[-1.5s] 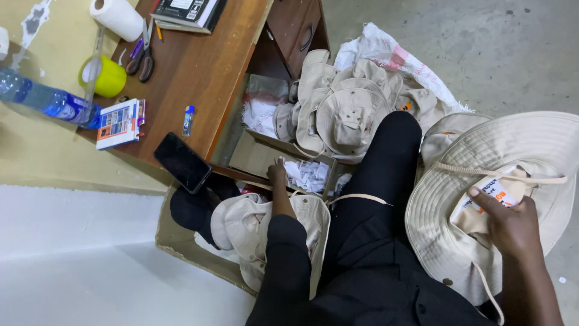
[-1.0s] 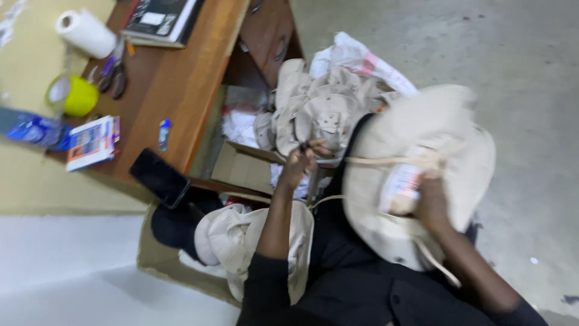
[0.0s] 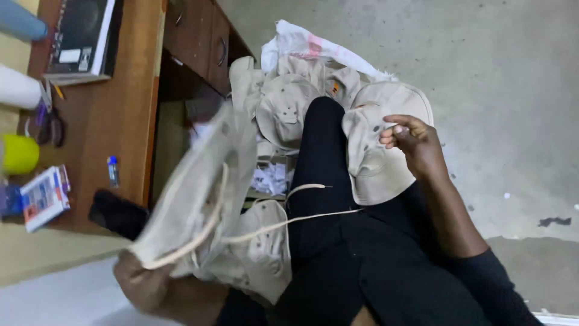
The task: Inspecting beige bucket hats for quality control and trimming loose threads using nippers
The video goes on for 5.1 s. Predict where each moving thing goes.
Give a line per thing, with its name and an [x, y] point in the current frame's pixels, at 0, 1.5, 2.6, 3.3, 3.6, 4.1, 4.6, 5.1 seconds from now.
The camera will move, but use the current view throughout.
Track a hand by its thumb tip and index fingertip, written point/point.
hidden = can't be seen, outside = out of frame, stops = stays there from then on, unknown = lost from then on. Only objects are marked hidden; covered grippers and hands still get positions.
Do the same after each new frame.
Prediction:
beige bucket hat with orange logo: [194, 195] [387, 156] [391, 178] [287, 108] stops
beige bucket hat with orange logo: [385, 145] hidden hidden [377, 175] [385, 183] [382, 183] [389, 182] [387, 182]
small black thread nippers: hidden hidden hidden [366, 206] [370, 228] [360, 219] stops
left hand: [173, 263]/[159, 258] [349, 194]/[350, 183] [352, 173]/[347, 177] [370, 211]/[361, 180] [373, 243]/[378, 205] [359, 227]/[357, 206] stops
right hand: [395, 128]/[387, 121] [432, 118]/[400, 116] [439, 149]/[387, 138] [456, 203]/[379, 172] [394, 202]/[395, 179] [379, 210]/[378, 189] [384, 212]/[387, 193] [385, 212]/[386, 192]

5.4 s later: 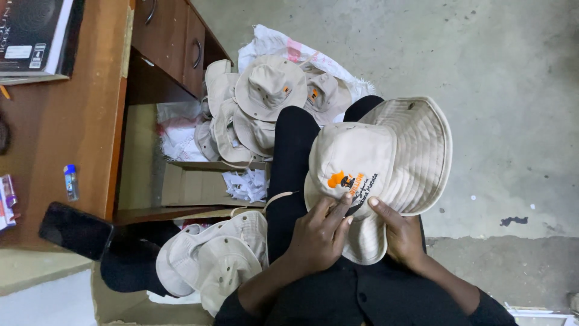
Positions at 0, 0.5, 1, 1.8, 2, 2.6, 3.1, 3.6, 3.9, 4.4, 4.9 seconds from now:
beige bucket hat with orange logo: [378, 173] [379, 172] [373, 169] [366, 170] [362, 167] [364, 172] [366, 172] [366, 170] [366, 171] [368, 173] [371, 172]
small black thread nippers: [350, 209] [348, 208] [348, 211] [339, 209] [336, 212] [333, 211] [324, 207] [331, 207] stops
left hand: [348, 221]/[350, 195] [345, 218]/[347, 194] [343, 218]/[344, 199] [337, 214]/[335, 196] [334, 218]/[338, 199] [331, 218]/[334, 196] [322, 211]/[321, 194] [329, 212]/[331, 200] stops
right hand: [373, 200]/[375, 179] [371, 201]/[376, 176] [371, 200]/[373, 177] [371, 207]/[363, 193] [378, 203]/[372, 187] [359, 211]/[349, 187] [374, 206]/[354, 193] [370, 214]/[358, 194] [372, 215]/[363, 195] [373, 215]/[364, 192] [387, 222]/[381, 202]

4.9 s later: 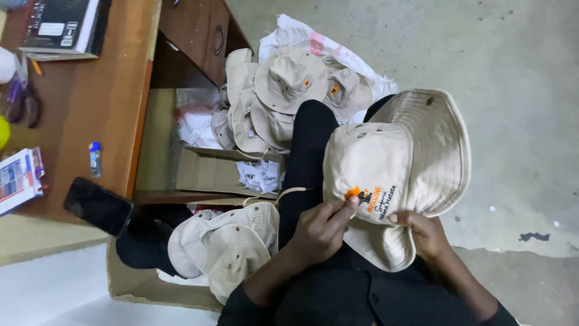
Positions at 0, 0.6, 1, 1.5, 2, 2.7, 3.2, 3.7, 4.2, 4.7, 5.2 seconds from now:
right hand: [404, 225]/[400, 205] [401, 222]/[392, 195] [417, 216]/[408, 194] [411, 213]/[395, 194] [406, 216]/[391, 200] [402, 223]/[392, 201] [400, 228]/[396, 201] [398, 222]/[394, 196] [396, 230]/[392, 206] [400, 233]/[396, 210] [404, 222]/[393, 203]

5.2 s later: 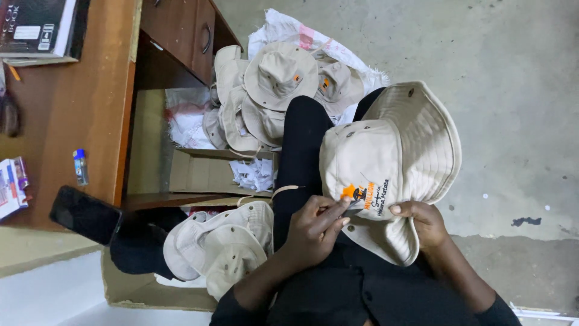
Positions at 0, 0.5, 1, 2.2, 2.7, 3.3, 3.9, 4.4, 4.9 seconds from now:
right hand: [397, 215]/[386, 196] [393, 219]/[386, 198] [399, 217]/[390, 198] [404, 219]/[396, 203] [399, 217]/[388, 200] [402, 222]/[395, 203] [398, 223]/[389, 205] [403, 220]/[395, 202] [394, 222]/[384, 201]

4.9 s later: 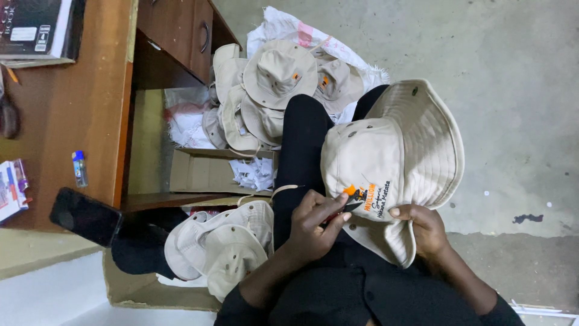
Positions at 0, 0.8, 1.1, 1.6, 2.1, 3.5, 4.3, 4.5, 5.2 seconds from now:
beige bucket hat with orange logo: [392, 168] [394, 169] [394, 169] [395, 170] [392, 168] [388, 170] [386, 170] [384, 172] [370, 176]
left hand: [348, 211]/[347, 193] [346, 211]/[350, 193] [348, 212]/[350, 194] [348, 214]/[352, 200] [343, 211]/[346, 199] [341, 209]/[346, 200] stops
right hand: [393, 220]/[383, 199] [399, 224]/[390, 206] [399, 224]/[390, 205] [395, 214]/[377, 197] [401, 221]/[385, 199] [393, 221]/[375, 199] [398, 223]/[387, 201] [400, 224]/[392, 200] [367, 218]/[368, 202]

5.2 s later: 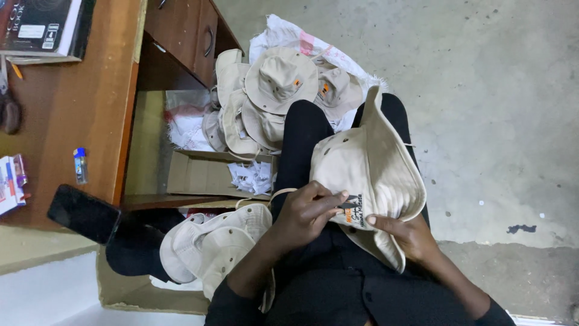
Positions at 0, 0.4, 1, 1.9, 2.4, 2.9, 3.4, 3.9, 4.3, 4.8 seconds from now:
left hand: [340, 207]/[347, 196] [338, 210]/[344, 201] [334, 213]/[338, 211] [339, 209]/[345, 195] [343, 209]/[352, 188] [340, 208]/[350, 193] stops

